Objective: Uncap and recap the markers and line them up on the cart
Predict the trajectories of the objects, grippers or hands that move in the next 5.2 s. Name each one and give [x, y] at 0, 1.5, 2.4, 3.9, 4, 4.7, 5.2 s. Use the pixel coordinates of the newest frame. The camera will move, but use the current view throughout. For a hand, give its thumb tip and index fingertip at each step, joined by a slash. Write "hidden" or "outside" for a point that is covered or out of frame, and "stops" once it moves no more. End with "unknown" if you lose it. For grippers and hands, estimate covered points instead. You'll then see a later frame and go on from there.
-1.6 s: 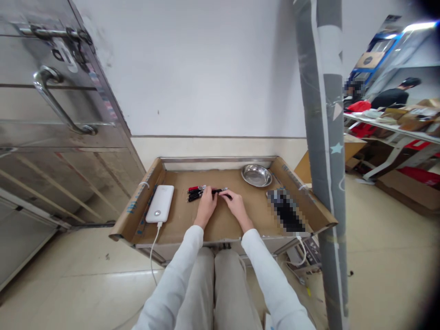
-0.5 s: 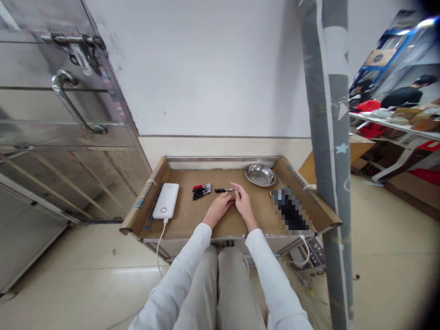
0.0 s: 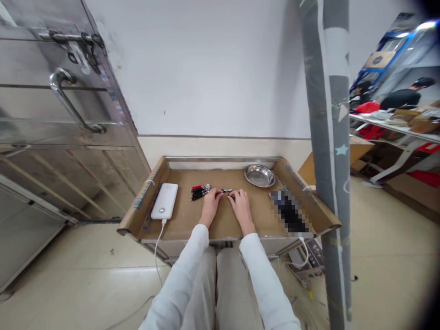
black-capped marker: [199, 197] [225, 195] stops
black-capped marker: [200, 193] [200, 193] [200, 193] [200, 193] [200, 193] [204, 197] [226, 192]
left hand: [222, 194]/[223, 194] [225, 193]/[224, 189] [220, 196]/[222, 192] [218, 196]/[219, 197] [218, 196]/[219, 197] [202, 199]/[202, 199] [228, 189]/[227, 186]
right hand: [230, 196]/[230, 196] [232, 194]/[227, 196] [242, 190]/[235, 189] [229, 198]/[227, 198] [229, 195]/[227, 196] stops

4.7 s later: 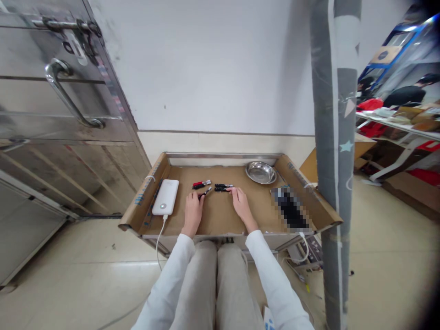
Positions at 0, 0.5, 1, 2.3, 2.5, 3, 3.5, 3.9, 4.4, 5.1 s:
black-capped marker: [205, 193] [227, 188] [230, 194] [226, 191] [222, 192] [223, 194] [224, 195] [224, 193] stops
black-capped marker: [201, 186] [201, 186] [201, 186] [201, 186] [201, 186] [201, 186] [201, 186] [201, 186] [203, 186] [226, 192]
left hand: [203, 196]/[203, 196] [230, 185]/[228, 182] [234, 193]/[236, 190] [227, 191]/[229, 187] [215, 192]/[216, 189] [216, 196]/[219, 192] [221, 201]/[222, 200] [219, 196]/[219, 196] [201, 191]/[201, 184] [225, 192]/[223, 189]
right hand: [233, 189]/[226, 190] [233, 192]/[229, 192] [234, 192]/[232, 193] [236, 192]/[233, 193] [236, 191]/[233, 190] [223, 204]/[222, 190] [231, 200]/[230, 200] [233, 197]/[231, 197] [235, 194]/[231, 194] [236, 191]/[230, 192]

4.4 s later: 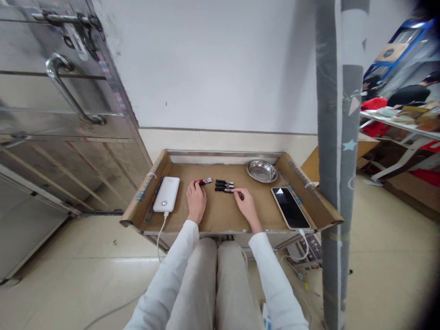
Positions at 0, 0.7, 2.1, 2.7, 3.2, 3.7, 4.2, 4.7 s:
black-capped marker: [204, 183] [227, 190] stops
red-capped marker: [203, 181] [203, 181] [203, 181] [206, 183] [222, 192] [224, 192] [225, 200] [224, 196]
left hand: [202, 189]/[202, 182] [226, 190]/[224, 187] [221, 201]/[223, 200] [212, 191]/[213, 189] [215, 194]/[215, 192] [219, 188]/[216, 184] [221, 201]/[220, 200] [222, 205]/[224, 203]
right hand: [236, 192]/[231, 192] [236, 189]/[231, 190] [229, 200]/[226, 198] [233, 196]/[230, 196] [238, 189]/[232, 188] [235, 194]/[230, 193] [233, 193]/[232, 191] [226, 204]/[225, 201]

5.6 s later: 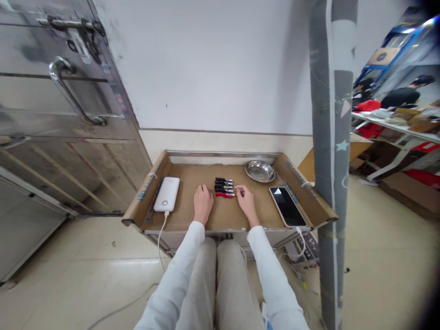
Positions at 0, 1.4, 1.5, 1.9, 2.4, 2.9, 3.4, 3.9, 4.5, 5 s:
red-capped marker: [224, 195] [225, 195] [224, 195] [224, 194] [224, 194] [224, 194] [225, 197] [223, 189] [206, 186] [201, 187]
left hand: [208, 192]/[208, 192] [220, 200]/[221, 199] [221, 200]/[221, 199] [219, 192]/[219, 191] [221, 192]/[222, 191] [222, 194]/[223, 191] [227, 200]/[226, 195] [221, 191]/[219, 188] [207, 186]/[207, 186] [210, 190]/[214, 187]
right hand: [238, 190]/[234, 189] [232, 198]/[228, 196] [232, 198]/[229, 196] [232, 198]/[230, 197] [228, 191]/[224, 189] [226, 193]/[221, 193] [236, 189]/[231, 187] [235, 189]/[231, 186] [232, 194]/[224, 189] [232, 196]/[228, 193]

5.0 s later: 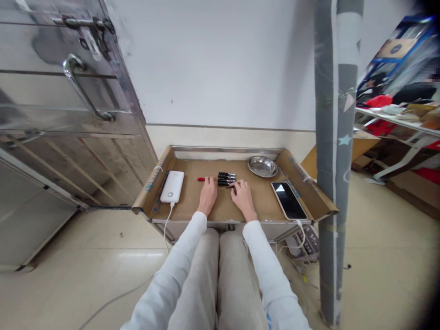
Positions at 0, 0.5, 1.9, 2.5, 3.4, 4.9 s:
black-capped marker: [226, 184] [226, 185] [226, 184] [209, 182] [207, 181] [205, 180]
left hand: [214, 184]/[217, 181] [222, 189]/[223, 189] [226, 188]/[225, 186] [210, 183]/[209, 182] [209, 183]/[211, 176] [225, 187]/[228, 186]

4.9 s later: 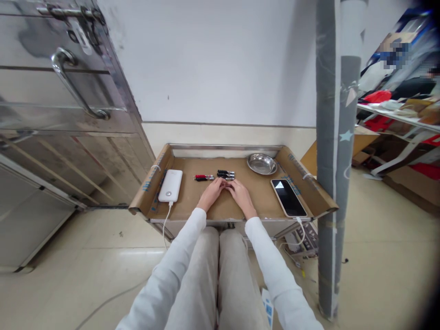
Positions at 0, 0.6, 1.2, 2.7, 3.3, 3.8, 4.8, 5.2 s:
black-capped marker: [225, 183] [226, 186] [222, 184] [203, 181] stops
left hand: [224, 186]/[227, 184] [229, 189]/[228, 185] [224, 184]/[225, 181] [222, 180]/[222, 178] [225, 180]/[224, 180] [225, 180]/[229, 176] [224, 182]/[224, 182] [222, 180]/[223, 175]
right hand: [228, 186]/[225, 186] [236, 181]/[232, 179] [228, 187]/[225, 175] [235, 182]/[232, 179] [233, 181]/[231, 181] [232, 182]/[230, 182] [229, 185]/[227, 170] [230, 189]/[233, 167]

